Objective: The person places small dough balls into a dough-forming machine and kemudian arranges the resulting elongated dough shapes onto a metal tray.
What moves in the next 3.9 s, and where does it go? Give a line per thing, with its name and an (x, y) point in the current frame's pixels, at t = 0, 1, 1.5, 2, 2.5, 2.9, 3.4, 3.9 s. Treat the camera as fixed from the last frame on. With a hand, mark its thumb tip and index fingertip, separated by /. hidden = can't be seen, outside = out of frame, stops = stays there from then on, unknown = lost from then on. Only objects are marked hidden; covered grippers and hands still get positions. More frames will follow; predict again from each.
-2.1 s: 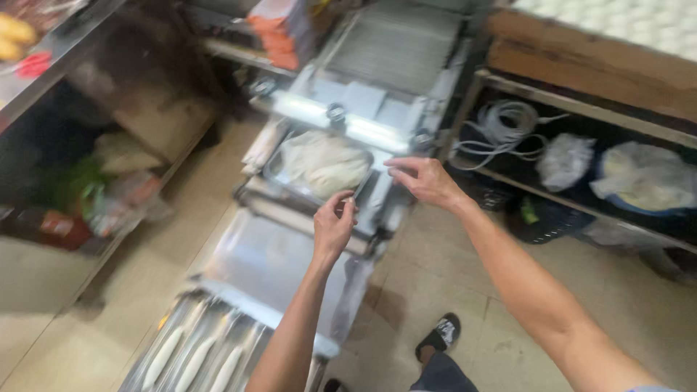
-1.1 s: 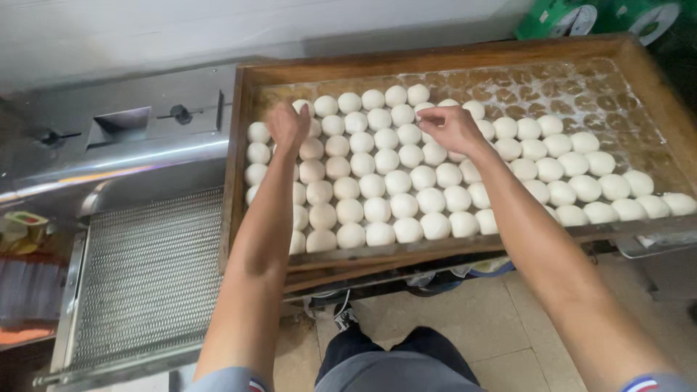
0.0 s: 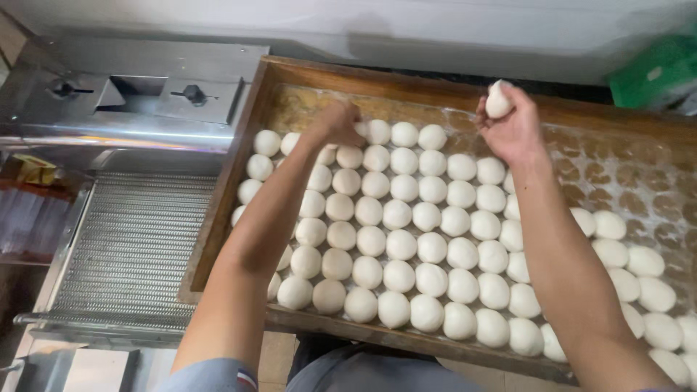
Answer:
round white dough ball: (247, 109) (89, 133) (128, 121) (86, 78) hidden hidden hidden hidden
round white dough ball: (358, 130) (130, 116) (120, 92) hidden hidden hidden hidden hidden
round white dough ball: (499, 100) (116, 97) hidden hidden hidden hidden hidden hidden
round white dough ball: (432, 137) (432, 137) (432, 137) (432, 137) (432, 137) (437, 135) (460, 102) (287, 68)
round white dough ball: (267, 143) hidden hidden hidden hidden hidden hidden (230, 115)
round white dough ball: (292, 144) (292, 144) (292, 144) (292, 144) (292, 144) (292, 144) (304, 139) (246, 105)
left hand: (358, 141)/(357, 123) (106, 118)/(131, 112) (125, 124)/(159, 111) (107, 125)/(137, 117) (279, 134)/(279, 107) (281, 145)/(292, 120) (315, 126)/(289, 124) (248, 107)/(234, 91)
right hand: (502, 89)/(491, 86) (119, 84)/(122, 79) (109, 75)/(111, 69) (119, 87)/(124, 72) (305, 61)/(304, 53) (433, 143)/(443, 116) (452, 115)/(464, 82) (296, 57)/(287, 54)

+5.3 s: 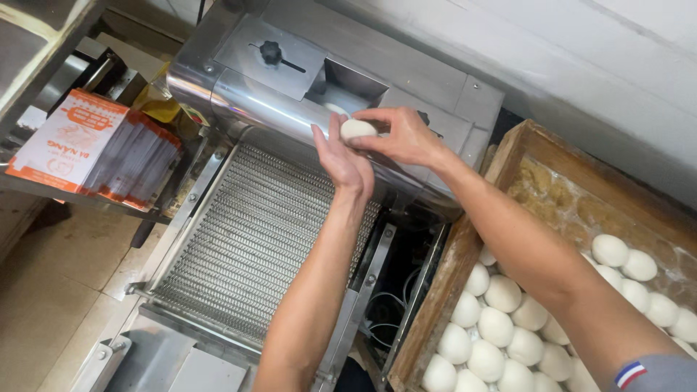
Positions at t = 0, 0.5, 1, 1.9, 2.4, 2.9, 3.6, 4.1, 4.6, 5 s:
round white dough ball: (357, 131) (342, 117) hidden hidden hidden hidden hidden hidden hidden hidden
left hand: (311, 131)/(335, 113) (287, 207)/(306, 183) outside outside outside outside outside outside outside outside
right hand: (361, 142)/(362, 118) (393, 90)/(393, 70) (353, 337)/(331, 317) outside outside outside outside outside outside outside

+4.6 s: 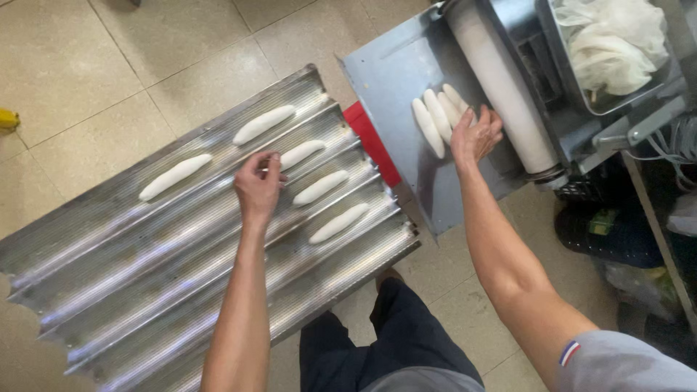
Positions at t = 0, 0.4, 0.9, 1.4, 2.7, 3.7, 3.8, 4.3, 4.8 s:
elongated dough roll: (456, 101) (461, 133) (258, 188) (198, 223) (150, 235) stops
elongated dough roll: (449, 111) (449, 111) (449, 111) (449, 111) (265, 208) (170, 272) stops
elongated dough roll: (438, 115) (438, 115) (438, 115) (438, 115) (438, 115) (388, 122) (398, 116) (321, 184) (248, 198)
left hand: (275, 157)/(275, 153) (381, 166)/(379, 163) (245, 170)/(252, 170) (177, 222)/(152, 230) (265, 189)/(263, 191) (335, 180)/(331, 174) (337, 182)/(333, 176) (299, 191)/(300, 187) (221, 205)/(201, 207)
right hand: (464, 109)/(475, 106) (441, 138)/(453, 114) (284, 182)/(275, 164) (346, 125)/(343, 116) (297, 185)/(296, 179) (387, 127)/(401, 110) (398, 126)/(401, 115) (327, 202)/(321, 184) (303, 166)/(300, 154)

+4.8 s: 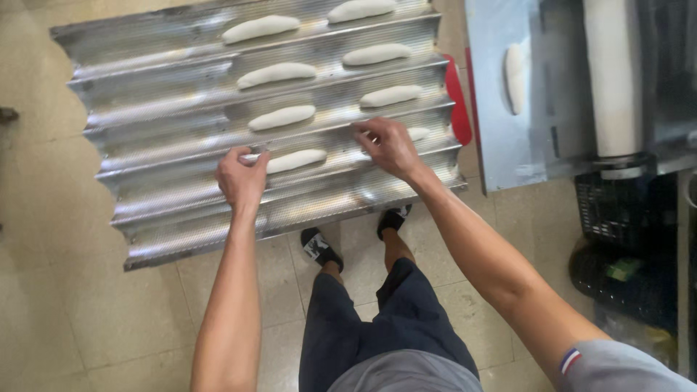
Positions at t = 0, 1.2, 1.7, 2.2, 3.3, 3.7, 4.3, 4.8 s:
elongated dough roll: (289, 161) (248, 184) (248, 184) hidden hidden hidden hidden hidden
elongated dough roll: (515, 77) (348, 206) hidden hidden hidden hidden hidden hidden
left hand: (269, 153)/(251, 150) (335, 199)/(336, 197) (426, 237)/(417, 225) outside outside outside outside outside
right hand: (356, 137)/(356, 125) (367, 205)/(361, 192) (496, 261)/(495, 236) outside outside outside outside outside

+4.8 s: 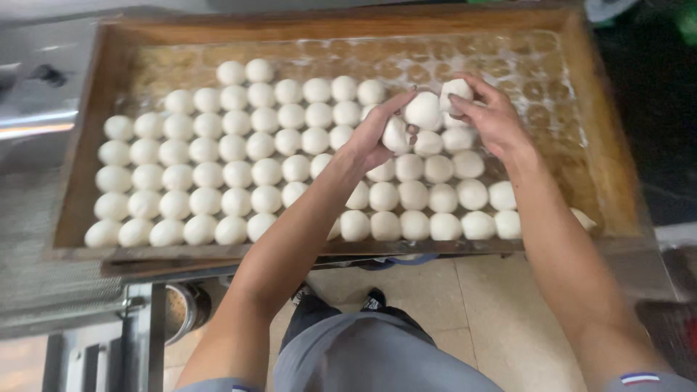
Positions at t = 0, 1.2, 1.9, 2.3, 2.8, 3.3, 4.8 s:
round white dough ball: (395, 135) (5, 157) (39, 128) outside hidden hidden hidden
round white dough ball: (423, 111) outside outside hidden hidden hidden hidden
round white dough ball: (456, 97) (5, 100) hidden hidden hidden hidden hidden
round white dough ball: (231, 73) (231, 73) (231, 73) (231, 73) (231, 73) (260, 69) (3, 132)
round white dough ball: (259, 71) (259, 71) (259, 71) (259, 71) (259, 71) (259, 71) outside
round white dough ball: (371, 93) (371, 93) (371, 93) (371, 93) (371, 93) (371, 93) (19, 78)
left hand: (408, 91)/(421, 95) outside outside/(22, 109) outside/(1, 104) (26, 64)/(57, 58) (267, 75)/(254, 67) outside
right hand: (452, 99)/(452, 77) outside outside outside (67, 36)/(66, 31) (350, 69)/(357, 56) (4, 83)/outside

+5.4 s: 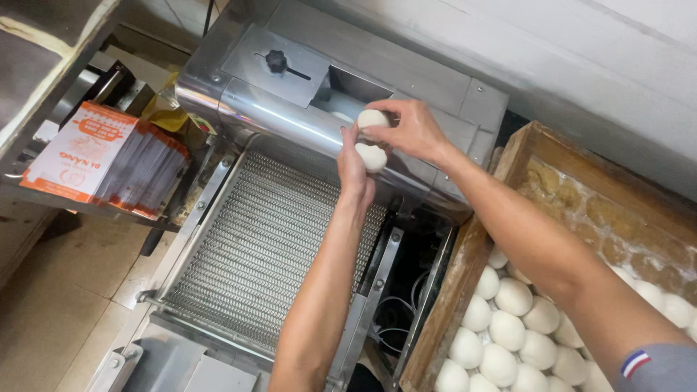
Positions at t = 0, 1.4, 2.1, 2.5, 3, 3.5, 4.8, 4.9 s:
left hand: (341, 131)/(365, 121) (216, 320)/(244, 291) outside outside outside outside outside outside
right hand: (371, 131)/(370, 112) (427, 202)/(417, 186) outside outside outside outside outside outside

